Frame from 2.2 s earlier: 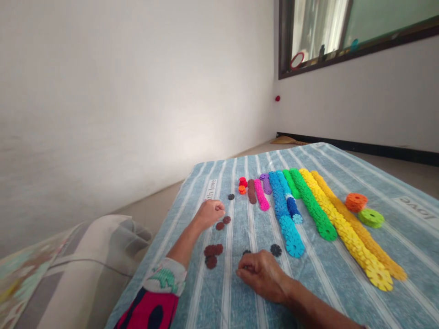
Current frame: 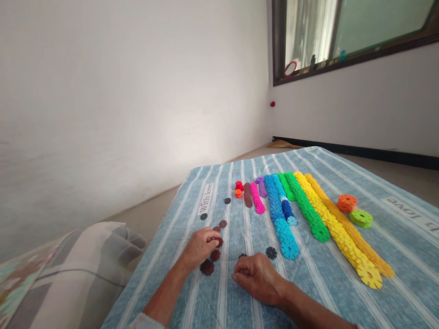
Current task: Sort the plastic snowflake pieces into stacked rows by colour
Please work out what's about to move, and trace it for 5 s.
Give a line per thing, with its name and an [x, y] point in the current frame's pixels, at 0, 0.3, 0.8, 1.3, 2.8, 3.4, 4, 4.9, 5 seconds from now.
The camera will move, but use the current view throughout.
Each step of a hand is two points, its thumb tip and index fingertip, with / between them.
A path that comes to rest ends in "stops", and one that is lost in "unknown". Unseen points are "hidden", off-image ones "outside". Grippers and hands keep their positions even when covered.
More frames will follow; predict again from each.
brown snowflake piece: [219, 241] [238, 220] [248, 203] hidden hidden hidden hidden hidden hidden
brown snowflake piece: [209, 269] [209, 269] [209, 269] [209, 269] [209, 269] [210, 265] [214, 258] [249, 206] [249, 207]
left hand: [216, 242]/[221, 245] [233, 221]/[239, 222] [244, 205]/[249, 203] [241, 213]/[241, 213] [205, 269]/[206, 266] [209, 270]/[208, 270] [215, 262]/[213, 259] [248, 209]/[250, 208] [248, 209]/[250, 207]

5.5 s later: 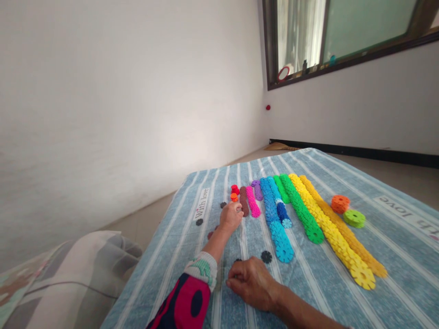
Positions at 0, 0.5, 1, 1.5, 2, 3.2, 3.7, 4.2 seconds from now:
brown snowflake piece: [212, 238] [212, 238] [211, 237] [218, 231] [230, 223] hidden hidden hidden
black snowflake piece: [266, 256] [266, 256] [266, 256] [266, 256] [266, 256] [269, 257] [228, 251] [201, 274]
left hand: [240, 213]/[243, 210] [206, 236]/[208, 237] [212, 241]/[209, 241] [219, 232]/[217, 232] [230, 224]/[229, 223] [267, 264]/[267, 260] [229, 257]/[226, 255] [200, 278]/[202, 272]
right hand: [231, 284]/[230, 290] [231, 284]/[231, 291] [232, 284]/[232, 292] [232, 283]/[231, 291] [231, 283]/[229, 289] [229, 293]/[225, 292] [233, 290]/[234, 298] [232, 296]/[237, 304]

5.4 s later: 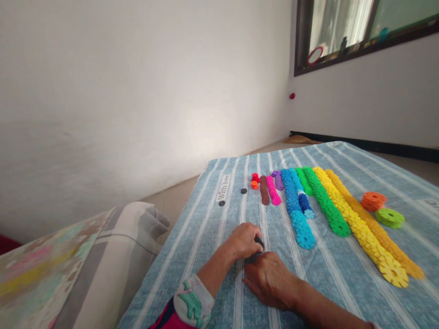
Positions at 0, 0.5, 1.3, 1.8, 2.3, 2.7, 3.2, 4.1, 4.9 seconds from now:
black snowflake piece: [259, 241] [245, 233] [222, 202] hidden hidden hidden hidden hidden hidden
left hand: [260, 250]/[260, 246] [244, 234]/[241, 231] [224, 206]/[224, 204] [240, 189]/[241, 187] [244, 189]/[243, 188] [243, 193]/[245, 189] [243, 191]/[247, 188] [244, 195]/[247, 189] [244, 192]/[246, 193]

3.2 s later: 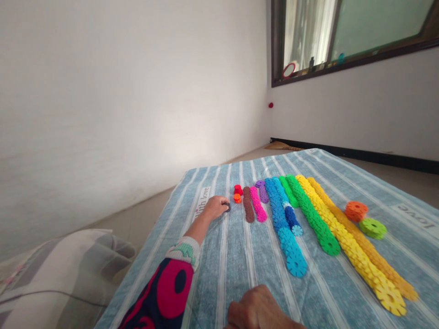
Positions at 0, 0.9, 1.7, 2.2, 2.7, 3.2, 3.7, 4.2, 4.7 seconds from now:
left hand: [226, 208]/[230, 204] [228, 214]/[230, 206] [227, 210]/[230, 210] [228, 210]/[230, 208] [227, 206]/[228, 204] [224, 205]/[222, 205] [223, 201]/[220, 203] [220, 210]/[218, 203] [222, 215]/[219, 215]

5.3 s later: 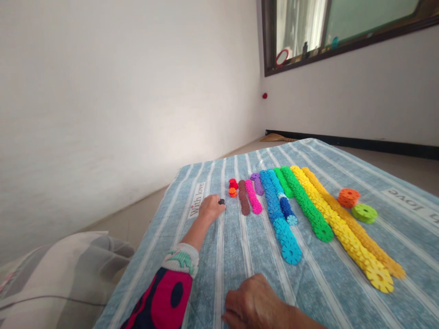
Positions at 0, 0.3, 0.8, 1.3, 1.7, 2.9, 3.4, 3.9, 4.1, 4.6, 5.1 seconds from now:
stack of black snowflake pieces: [222, 202] [219, 200] [220, 199] [219, 202] [220, 201] [220, 197] [220, 195] [226, 199] [227, 201] [232, 199] [231, 200]
left hand: [223, 207]/[221, 205] [219, 202]/[218, 205] [222, 206]/[220, 202] [217, 208]/[216, 201] [223, 203]/[218, 195] [222, 200]/[222, 200] [222, 199]/[221, 201] [227, 203]/[226, 206] [229, 205]/[228, 207] [233, 204]/[232, 207] [233, 202]/[229, 201]

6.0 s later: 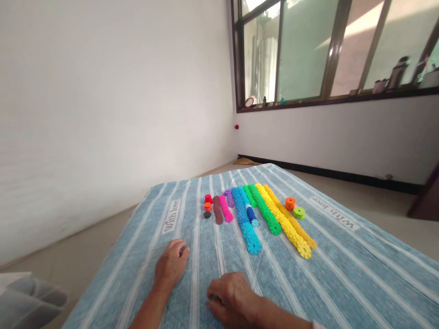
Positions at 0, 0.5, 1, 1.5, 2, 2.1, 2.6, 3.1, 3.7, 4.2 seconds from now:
left hand: [185, 249]/[187, 248] [185, 248]/[186, 247] [192, 253]/[198, 231] [219, 264]/[219, 247] stops
right hand: [209, 310]/[211, 303] [216, 311]/[216, 303] [219, 311]/[218, 308] [215, 318]/[214, 307] [215, 318]/[212, 307] [215, 319]/[212, 308] [217, 322]/[213, 309] stops

